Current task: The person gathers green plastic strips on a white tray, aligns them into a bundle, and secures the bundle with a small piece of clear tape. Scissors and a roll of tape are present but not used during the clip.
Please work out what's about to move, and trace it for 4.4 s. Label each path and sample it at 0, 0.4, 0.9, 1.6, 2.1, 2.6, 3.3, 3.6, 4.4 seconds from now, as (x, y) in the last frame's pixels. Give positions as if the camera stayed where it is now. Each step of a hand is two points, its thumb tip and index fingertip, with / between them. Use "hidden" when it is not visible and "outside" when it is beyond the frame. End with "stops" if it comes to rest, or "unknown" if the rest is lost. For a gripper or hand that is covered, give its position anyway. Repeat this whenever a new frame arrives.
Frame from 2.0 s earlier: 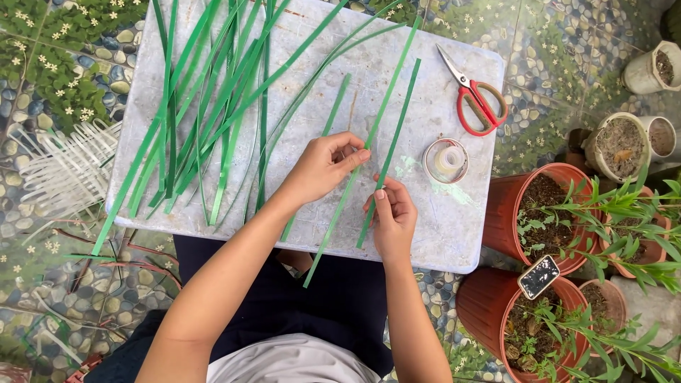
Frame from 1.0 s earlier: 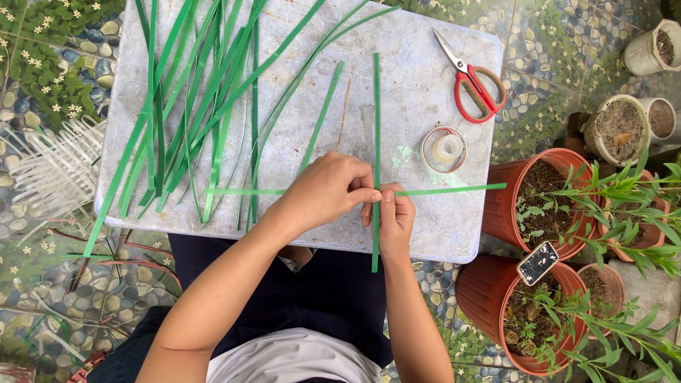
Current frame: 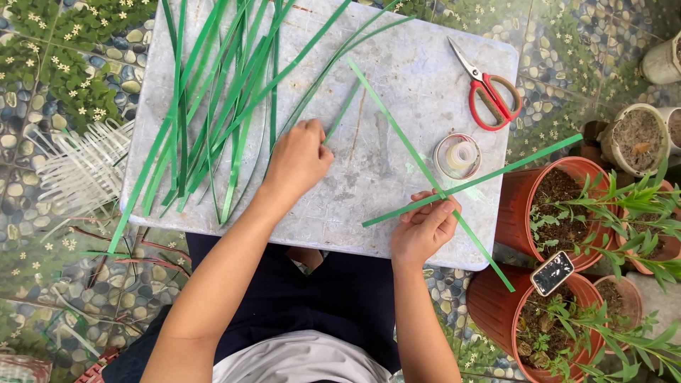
short dark green plastic strip: (472, 183) (461, 170) (430, 148) (426, 143) (396, 129) (431, 136) (400, 146) (405, 142) (416, 140)
long light green plastic strip: (430, 177) (407, 180) (388, 174) (387, 171) (383, 162) (381, 161) (389, 160) (389, 160) (403, 168)
short green plastic strip: (320, 151) (341, 143) (336, 116) (364, 140) (361, 123) (372, 131) (389, 151) (390, 147) (391, 142)
left hand: (322, 151)/(319, 145) (333, 140)/(336, 144) (332, 132)/(335, 129) (358, 148)/(359, 140) (351, 135)/(354, 136) (362, 146)/(361, 152) (379, 164)/(376, 163) (382, 162)/(380, 163) (378, 168)/(382, 159)
right hand: (451, 209)/(437, 196) (436, 199)/(424, 190) (422, 196)/(407, 190) (418, 189)/(407, 186) (397, 170)/(392, 173) (394, 169)/(388, 162) (381, 169)/(373, 182) (383, 167)/(375, 186) (395, 173)/(383, 186)

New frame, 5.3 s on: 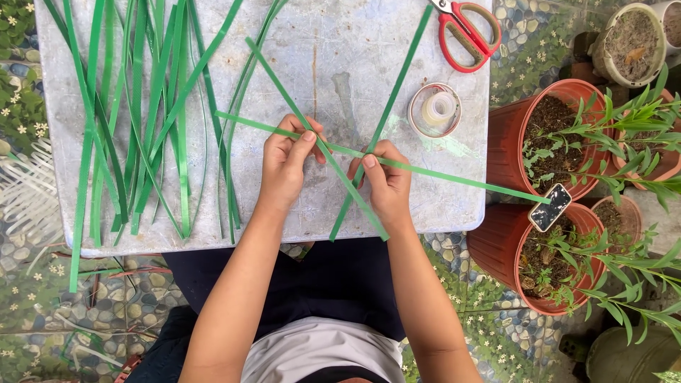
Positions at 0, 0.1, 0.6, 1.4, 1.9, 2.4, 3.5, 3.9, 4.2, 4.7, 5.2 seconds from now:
short dark green plastic strip: (382, 121) (397, 111) (387, 98) (414, 106) (403, 106) (401, 106) (398, 100) (360, 146) (369, 124) (362, 151) (368, 156)
long light green plastic strip: (379, 160) (373, 154) (388, 149) (399, 143) (408, 151) (406, 151) (396, 152) (377, 159) (375, 163) (385, 155) (412, 145)
short green plastic strip: (317, 139) (311, 136) (311, 138) (310, 124) (320, 125) (317, 126) (340, 134) (319, 122) (322, 128) (326, 130) (311, 123)
left hand: (310, 131)/(319, 132) (310, 131)/(316, 134) (312, 134)/(315, 137) (309, 127)/(314, 144) (325, 133)/(332, 135) (320, 135)/(328, 137) (343, 159)/(346, 150) (329, 148)/(327, 140) (332, 152)/(331, 143) (335, 156)/(337, 145) (323, 144)/(324, 138)
right hand: (367, 154)/(361, 167) (374, 149)/(366, 155) (390, 144)/(373, 129) (419, 143)/(389, 138) (419, 145)/(384, 131) (409, 149)/(383, 126) (395, 142)/(385, 134) (361, 155)/(361, 173) (359, 157)/(358, 153) (382, 145)/(365, 162) (358, 168)/(347, 163)

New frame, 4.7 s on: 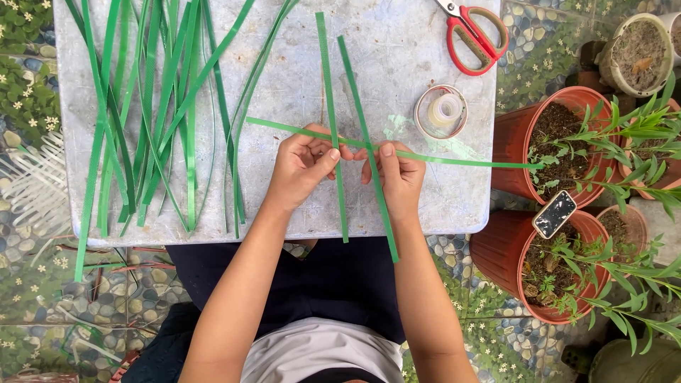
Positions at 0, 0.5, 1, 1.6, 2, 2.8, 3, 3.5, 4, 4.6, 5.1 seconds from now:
short dark green plastic strip: (368, 149) (374, 154) (393, 157) (393, 156) (384, 160) (398, 163) (396, 164) (366, 165) (370, 163) (330, 153) (330, 153)
long light green plastic strip: (392, 153) (419, 144) (417, 146) (398, 141) (395, 144) (394, 133) (397, 138) (402, 159) (402, 154) (389, 177) (392, 162)
short green plastic strip: (333, 128) (319, 120) (338, 143) (335, 147) (338, 153) (308, 152) (309, 152) (327, 165) (325, 167) (325, 168) (314, 159)
left hand: (342, 153)/(344, 142) (330, 141)/(331, 135) (342, 159)/(347, 142) (330, 140)/(347, 139) (338, 145)/(338, 127) (302, 125)/(327, 112) (313, 124)/(322, 105) (341, 148)/(347, 145) (342, 144)/(351, 143) (335, 139)/(343, 137) (320, 129)/(322, 138)
right hand: (388, 143)/(371, 160) (364, 165)/(353, 161) (407, 141)/(374, 157) (405, 140)/(373, 153) (392, 140)/(367, 152) (419, 139)/(387, 165) (410, 139)/(387, 171) (365, 149)/(352, 170) (408, 142)/(357, 165) (360, 146)/(345, 174) (359, 153)/(356, 154)

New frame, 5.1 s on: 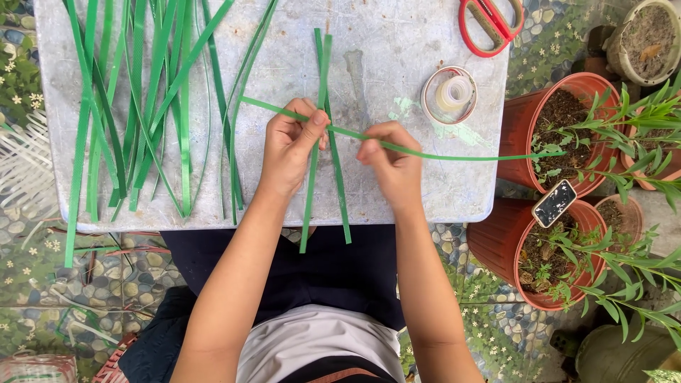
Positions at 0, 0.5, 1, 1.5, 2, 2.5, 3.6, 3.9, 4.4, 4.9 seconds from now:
short dark green plastic strip: (332, 138) (345, 153) (351, 130) (348, 180) (340, 305) outside (417, 333) (329, 345) (384, 316) (353, 307)
long light green plastic strip: (399, 149) (429, 123) (434, 149) (437, 174) (470, 350) outside outside outside (363, 282) (315, 242)
short green plastic strip: (316, 144) (311, 158) (303, 208) (301, 230) (314, 329) outside (410, 332) (327, 346) (381, 317) (351, 308)
left hand: (323, 111)/(325, 122) (307, 117)/(329, 123) (281, 170)/(306, 166) (275, 203)/(303, 191) (318, 319)/(335, 311) outside outside (243, 351)/(260, 324) (340, 380)/(357, 358) (231, 147)/(215, 140)
right hand: (365, 138)/(361, 139) (346, 151)/(347, 141) (360, 150)/(361, 135) (349, 177)/(342, 165) (338, 336)/(337, 324) outside/(338, 377) (442, 306)/(433, 293) outside/(304, 381) (364, 357)/(341, 377) (336, 357)/(324, 349)

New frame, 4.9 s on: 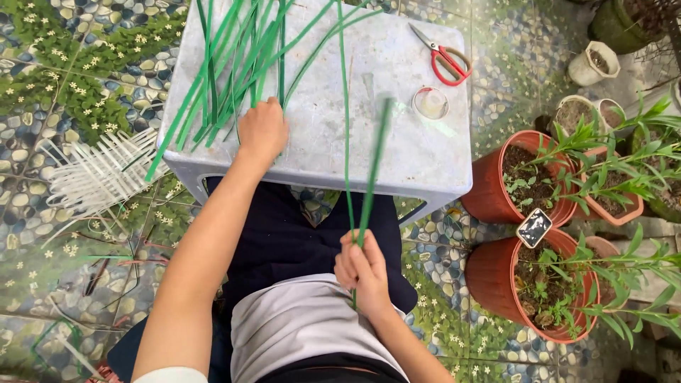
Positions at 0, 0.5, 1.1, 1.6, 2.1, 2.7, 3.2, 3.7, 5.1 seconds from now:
short dark green plastic strip: (369, 200) (393, 180) (420, 125) (368, 104) (383, 74) (371, 61) (376, 54) (393, 59) hidden
long light green plastic strip: (347, 138) (400, 146) (427, 92) (360, 68) (372, 37) (348, 37) (356, 33) (382, 46) hidden
short green plastic strip: (368, 200) (388, 178) (418, 125) (365, 104) (377, 72) (367, 60) (374, 52) (389, 57) hidden
long curved green plastic strips: (297, 80) (329, 114) (416, 87) (394, 57) (377, 11) hidden hidden hidden hidden
bunch of green plastic strips: (245, 64) (245, 64) (245, 64) (245, 64) (245, 64) (258, 42) (258, 29) (290, 42) (350, 60)
left hand: (282, 121)/(273, 114) (306, 190)/(307, 190) (361, 215)/(362, 217) (292, 147)/(323, 147) (299, 82)/(296, 75) (273, 60)/(253, 43) (266, 37)/(257, 35) (300, 32)/(305, 42) (367, 63)/(372, 81)
right hand: (355, 246)/(345, 242) (367, 207)/(359, 195) (388, 164)/(376, 157) (373, 121)/(351, 121) (361, 105)/(357, 92) (363, 94)/(357, 85) (372, 96)/(361, 85) (386, 96)/(373, 87) (352, 103)/(351, 85)

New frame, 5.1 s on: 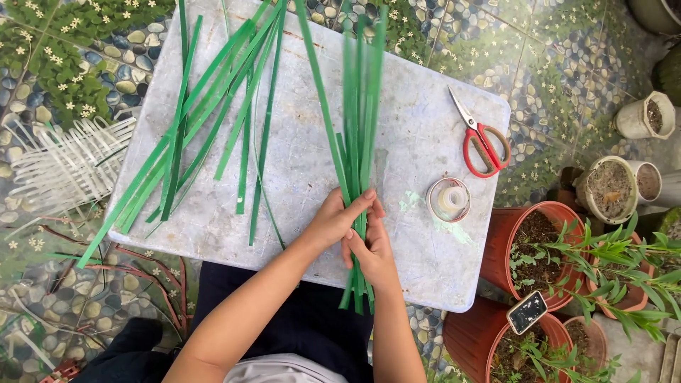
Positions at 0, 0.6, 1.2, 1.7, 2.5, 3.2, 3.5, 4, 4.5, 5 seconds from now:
bunch of green plastic strips: (360, 165) (360, 177) (359, 175) (357, 177) (353, 174) (350, 176) (354, 177) (362, 173) (367, 180) (381, 185)
left hand: (378, 189)/(380, 210) (367, 185)/(376, 204) (378, 197)/(372, 219) (370, 194)/(380, 209) (378, 201)/(366, 224) (371, 187)/(367, 217) (378, 193)/(367, 218) (360, 181)/(358, 223) (374, 187)/(369, 216) (362, 173)/(374, 174)
right hand: (350, 229)/(355, 199) (364, 223)/(361, 198) (353, 226)/(351, 198) (346, 226)/(344, 199) (353, 225)/(342, 208) (358, 220)/(349, 204) (349, 224)/(342, 204) (366, 220)/(354, 201) (366, 216)/(350, 209) (381, 213)/(362, 204)

